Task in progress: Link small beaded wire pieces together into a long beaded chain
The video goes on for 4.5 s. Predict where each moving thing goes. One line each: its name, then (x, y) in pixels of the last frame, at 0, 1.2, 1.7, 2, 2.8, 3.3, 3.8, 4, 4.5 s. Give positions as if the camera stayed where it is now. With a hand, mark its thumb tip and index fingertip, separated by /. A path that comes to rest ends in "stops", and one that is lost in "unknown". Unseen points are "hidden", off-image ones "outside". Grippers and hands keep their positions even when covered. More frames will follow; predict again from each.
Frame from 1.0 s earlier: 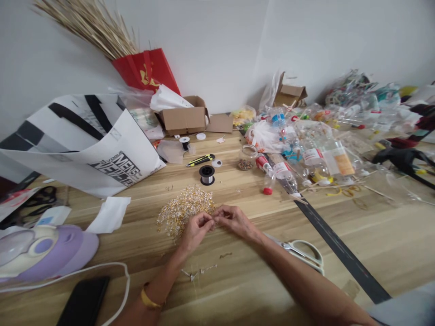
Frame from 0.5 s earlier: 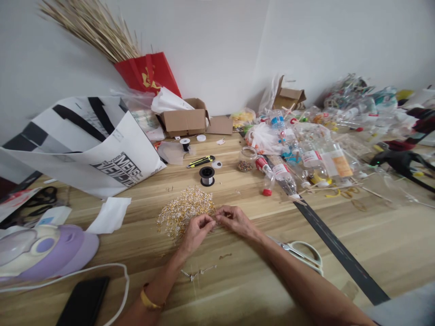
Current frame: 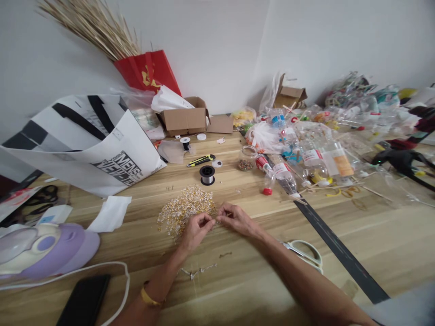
right hand: (216, 218)/(220, 219) (220, 217)/(213, 215) (218, 218)/(215, 220) (216, 222)/(214, 223) (216, 225)/(215, 229) (217, 226)/(215, 228) (218, 222)/(217, 224) (217, 221)/(217, 223) (215, 217)/(215, 219)

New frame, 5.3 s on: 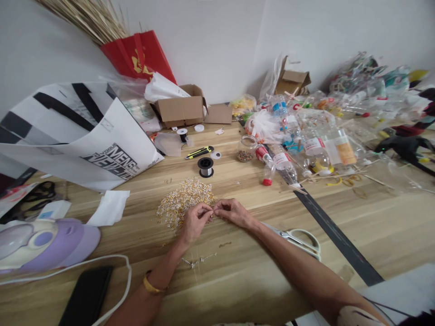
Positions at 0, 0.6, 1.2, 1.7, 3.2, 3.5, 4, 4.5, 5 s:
left hand: (214, 212)/(212, 213) (215, 213)/(212, 214) (214, 210)/(211, 212) (212, 207)/(208, 211) (214, 207)/(211, 212) (219, 220)/(215, 211) (217, 214)/(215, 218) stops

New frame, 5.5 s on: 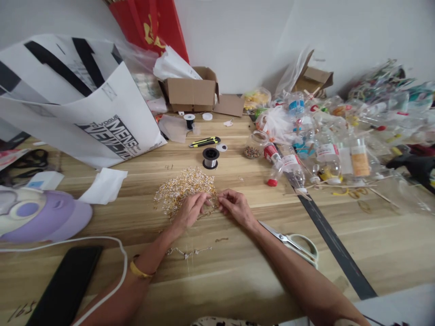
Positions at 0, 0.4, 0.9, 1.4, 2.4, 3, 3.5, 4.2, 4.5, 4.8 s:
beaded wire chain in progress: (212, 205) (213, 206) (213, 210) stops
left hand: (207, 195)/(213, 199) (202, 206)/(212, 208) (206, 216)/(209, 217) (205, 226)/(205, 230) (213, 212)/(214, 216) (211, 205)/(214, 208) stops
right hand: (217, 198)/(219, 200) (218, 199)/(218, 199) (216, 205)/(217, 205) (220, 208)/(219, 211) (223, 208)/(219, 210) (221, 210)/(218, 210) (221, 210)/(219, 212) stops

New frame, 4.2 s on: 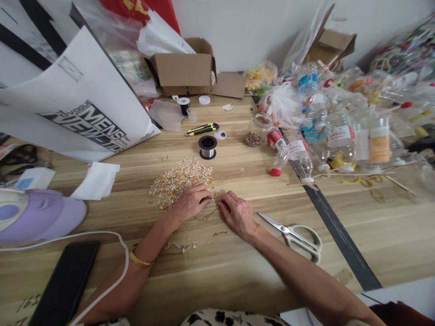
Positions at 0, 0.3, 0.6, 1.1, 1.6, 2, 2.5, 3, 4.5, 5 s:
beaded wire chain in progress: (211, 207) (210, 208) (210, 207) (210, 208) (208, 211) (210, 211) (217, 199) (218, 199) (217, 200) (212, 208)
short thin metal chain piece: (220, 233) (220, 233) (220, 233) (220, 233) (220, 233) (220, 233) hidden hidden hidden (207, 191)
left hand: (211, 198)/(211, 201) (210, 198)/(211, 201) (209, 196)/(210, 200) (209, 192)/(212, 193) (205, 191)/(211, 192) (208, 194)/(210, 195) (226, 234)/(223, 236) (223, 226)/(221, 231) (221, 224)/(220, 231) (206, 190)/(210, 191)

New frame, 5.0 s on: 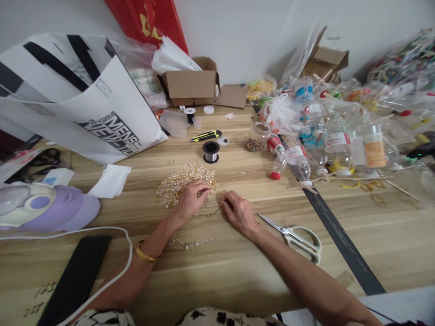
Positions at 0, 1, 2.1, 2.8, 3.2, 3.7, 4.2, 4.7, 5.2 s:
short thin metal chain piece: (210, 191) (218, 196) hidden hidden hidden hidden hidden hidden hidden
left hand: (209, 190)/(213, 191) (219, 200)/(219, 194) (218, 202)/(221, 196) stops

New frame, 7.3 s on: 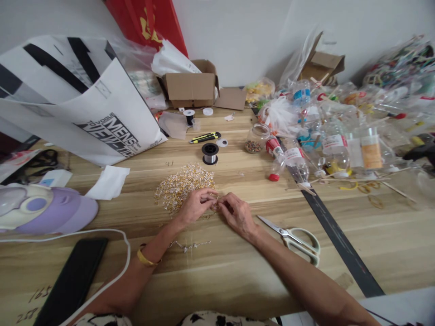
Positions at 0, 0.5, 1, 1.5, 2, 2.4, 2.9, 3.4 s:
left hand: (218, 202)/(219, 196) (216, 203)/(221, 195) (217, 203)/(223, 196) (216, 200)/(220, 193) (217, 201)/(222, 195) (219, 202)/(219, 199) (218, 210)/(218, 213) (219, 210)/(215, 208)

